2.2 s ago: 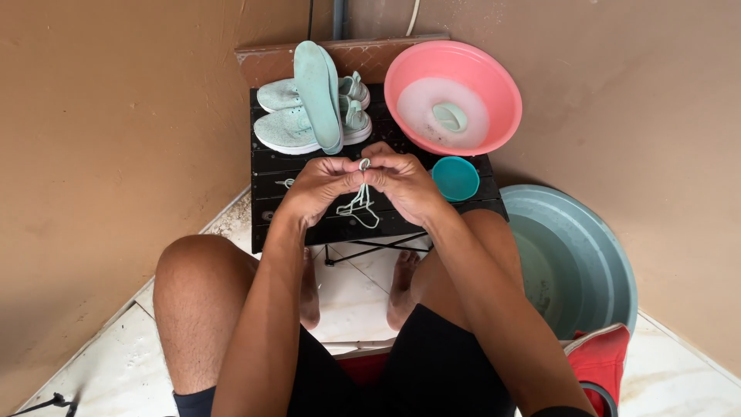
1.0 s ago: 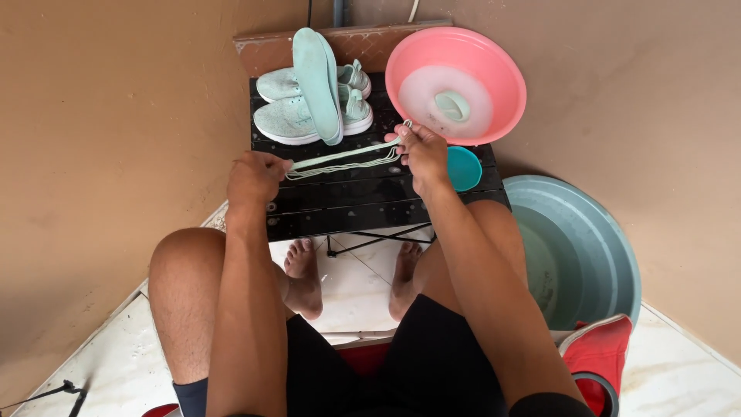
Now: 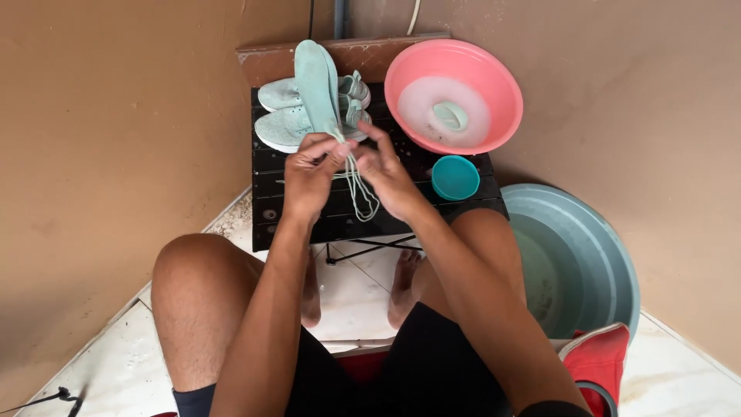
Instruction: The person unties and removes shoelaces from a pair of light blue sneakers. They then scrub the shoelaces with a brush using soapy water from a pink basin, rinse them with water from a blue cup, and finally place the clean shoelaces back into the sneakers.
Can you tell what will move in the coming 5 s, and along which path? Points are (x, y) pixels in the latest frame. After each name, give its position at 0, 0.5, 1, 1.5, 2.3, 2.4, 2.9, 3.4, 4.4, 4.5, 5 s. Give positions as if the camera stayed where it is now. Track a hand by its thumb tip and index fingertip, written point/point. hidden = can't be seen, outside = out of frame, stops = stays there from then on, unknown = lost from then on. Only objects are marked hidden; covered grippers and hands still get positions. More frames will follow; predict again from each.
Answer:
pale mint shoelaces: (354, 180) (334, 175) (338, 179) (337, 178) (340, 185) (341, 185) (340, 183) (342, 194) (352, 200) stops
left hand: (350, 142)/(351, 140) (296, 175)/(297, 183) (299, 183)/(291, 185) (308, 186)/(298, 173) (309, 191)/(310, 190) (310, 191)/(310, 189) (309, 189)/(305, 189) (311, 202)/(307, 200) (319, 223)/(299, 195) (317, 224)/(299, 197) (324, 209)/(316, 184)
right hand: (362, 155)/(361, 122) (365, 165)/(361, 166) (376, 171)/(376, 170) (386, 191)/(375, 153) (379, 180)/(376, 177) (380, 145)/(372, 142) (374, 176)/(379, 178) (375, 175)/(381, 174) (476, 174)/(480, 182) (483, 175)/(487, 180) (473, 136)/(489, 141)

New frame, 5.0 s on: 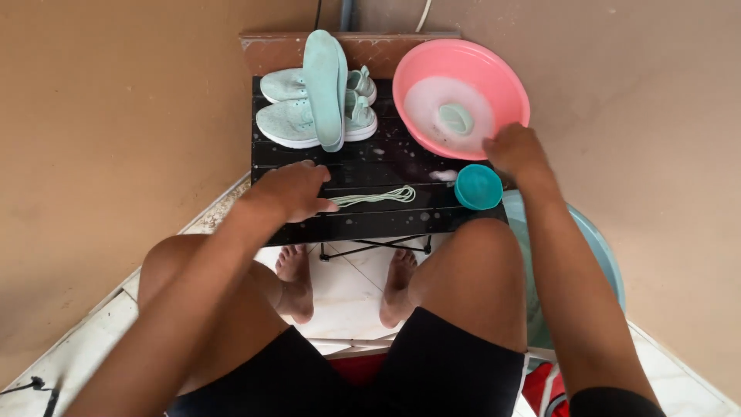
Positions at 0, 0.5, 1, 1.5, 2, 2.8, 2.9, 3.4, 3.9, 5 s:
pale mint shoelaces: (364, 198) (358, 201) (355, 206) (382, 188) (375, 198) (353, 197) (348, 196) (333, 200) (328, 199) (368, 189)
pale green oval scrub brush: (455, 118) (450, 114) (453, 105) (339, 191) (331, 197) (403, 187) (381, 176) (345, 199) (341, 192) (325, 195)
left hand: (334, 206)/(326, 181) (314, 225)/(313, 187) (305, 220)/(299, 215) (316, 209)/(302, 196) (307, 204)/(312, 206) (312, 201)/(316, 206) (311, 201)/(314, 206) (311, 202)/(308, 207) (310, 202)/(308, 204) (303, 201)/(305, 204)
right hand: (486, 140)/(499, 145) (449, 107)/(456, 106) (444, 102)/(449, 101) (327, 181)/(334, 182) (321, 188)/(322, 194) (400, 163)/(404, 179) (371, 164)/(379, 172) (334, 181)/(338, 185) (328, 179)/(338, 179) (312, 192)/(321, 193)

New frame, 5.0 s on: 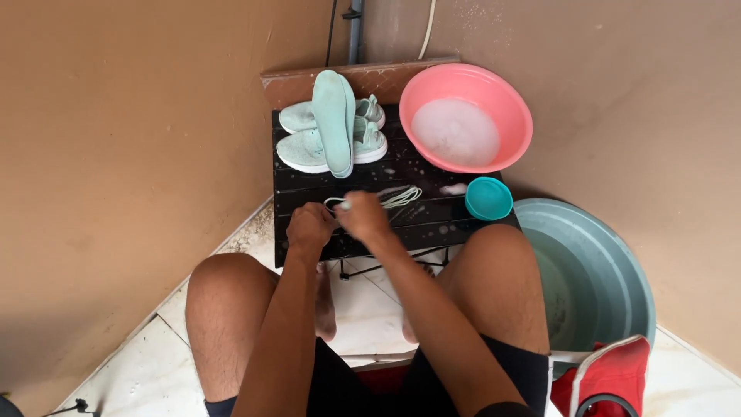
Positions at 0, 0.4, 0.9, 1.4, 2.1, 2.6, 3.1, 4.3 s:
pale mint shoelaces: (388, 204) (349, 215) (368, 211) (390, 203) (364, 212) (368, 207) (365, 208) (384, 203)
pale green oval scrub brush: (348, 211) (361, 196) (409, 192) (342, 209) (389, 205) (405, 182) (403, 183) (340, 222)
right hand: (337, 209)/(344, 210) (347, 194)/(356, 198) (408, 174)/(414, 187) (330, 208)/(340, 211) (373, 187)/(386, 191) (400, 172)/(412, 176) (402, 171)/(412, 176) (325, 213)/(333, 215)

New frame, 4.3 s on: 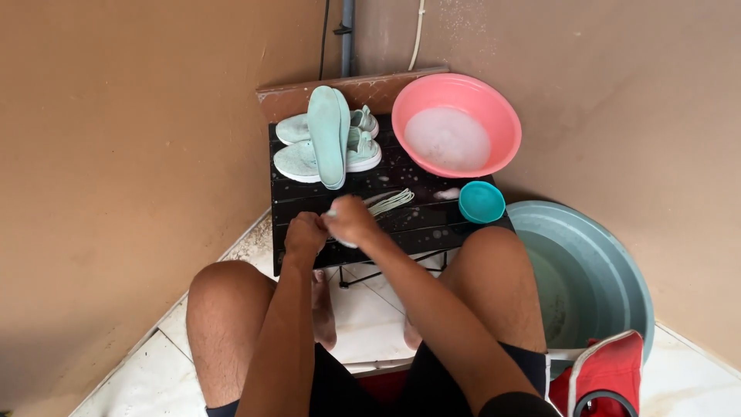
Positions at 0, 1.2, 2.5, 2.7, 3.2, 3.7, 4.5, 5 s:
pale mint shoelaces: (380, 207) (361, 215) (343, 218) (352, 217) (382, 201) (377, 203) (363, 211) (367, 209)
pale green oval scrub brush: (337, 227) (385, 203) (355, 208) (367, 204) (341, 213) (332, 217) (398, 181) (405, 189)
right hand: (322, 218)/(331, 220) (377, 194)/(383, 197) (341, 199)/(350, 200) (358, 198)/(368, 199) (331, 212)/(340, 211) (326, 217)/(331, 216) (392, 176)/(401, 173) (398, 178)/(409, 179)

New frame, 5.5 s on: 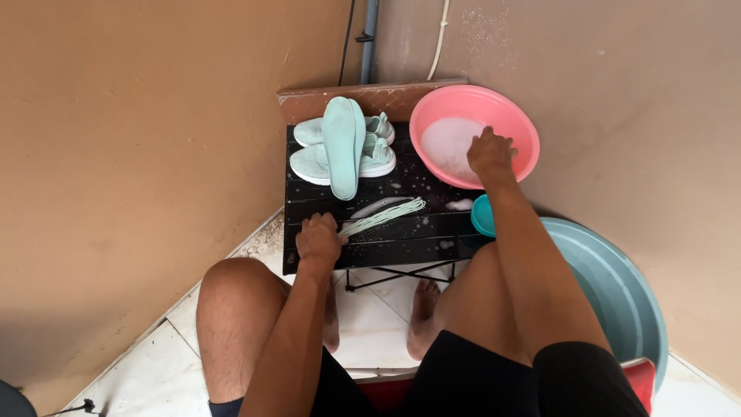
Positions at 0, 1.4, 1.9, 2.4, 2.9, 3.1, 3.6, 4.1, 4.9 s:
pale mint shoelaces: (379, 217) (370, 227) (364, 224) (365, 226) (376, 221) (369, 223) (367, 230) (380, 235) (380, 234)
left hand: (346, 237)/(332, 231) (341, 244)/(331, 232) (344, 234)/(320, 221) (341, 240)/(328, 231) (339, 223)/(342, 223) (330, 229)/(328, 229) (323, 250)/(318, 259) (342, 237)/(328, 233) (343, 223)/(323, 236)
right hand: (476, 137)/(487, 136) (394, 226)/(400, 220) (387, 225)/(389, 216) (390, 220)/(396, 221) (401, 218)/(399, 215) (396, 228)/(394, 216) (403, 221)/(407, 216) (427, 237)/(422, 232) (421, 209)/(435, 222)

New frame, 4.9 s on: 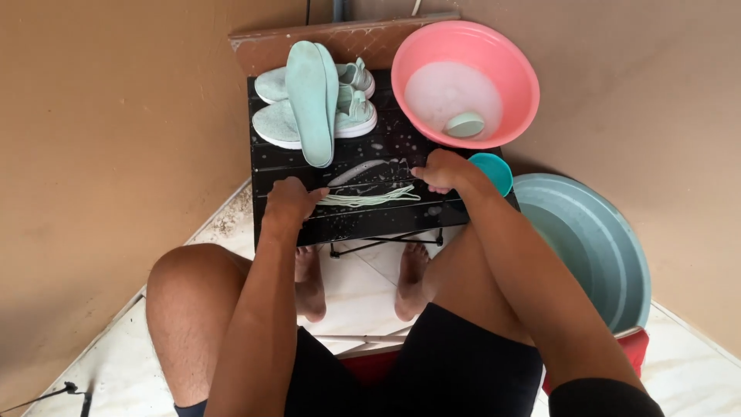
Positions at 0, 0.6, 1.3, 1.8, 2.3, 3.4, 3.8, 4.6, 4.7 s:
pale mint shoelaces: (366, 200) (356, 194) (369, 198) (348, 195) (367, 190) (359, 198) (353, 199) stops
pale green oval scrub brush: (464, 125) (464, 125) (461, 115) (363, 181) (404, 176) (404, 167) (402, 169) stops
stacked pair of mint insoles: (313, 102) (313, 102) (313, 102) (313, 102) (313, 102) (313, 102) (307, 110) (331, 73) (335, 72)
left hand: (324, 189)/(303, 204) (313, 200)/(311, 197) (326, 210)/(323, 190) (325, 198)/(322, 191) (329, 195)/(330, 201) (323, 200)/(320, 198) (313, 161)/(306, 169) (273, 94)/(279, 76) (277, 82)/(288, 68)
right hand: (410, 170)/(425, 184) (401, 190)/(401, 182) (460, 108)/(459, 113) (344, 156)/(356, 170) (394, 164)/(408, 166) (396, 157)/(410, 163) (354, 153)/(370, 149) (307, 102)/(311, 108) (305, 94)/(306, 102)

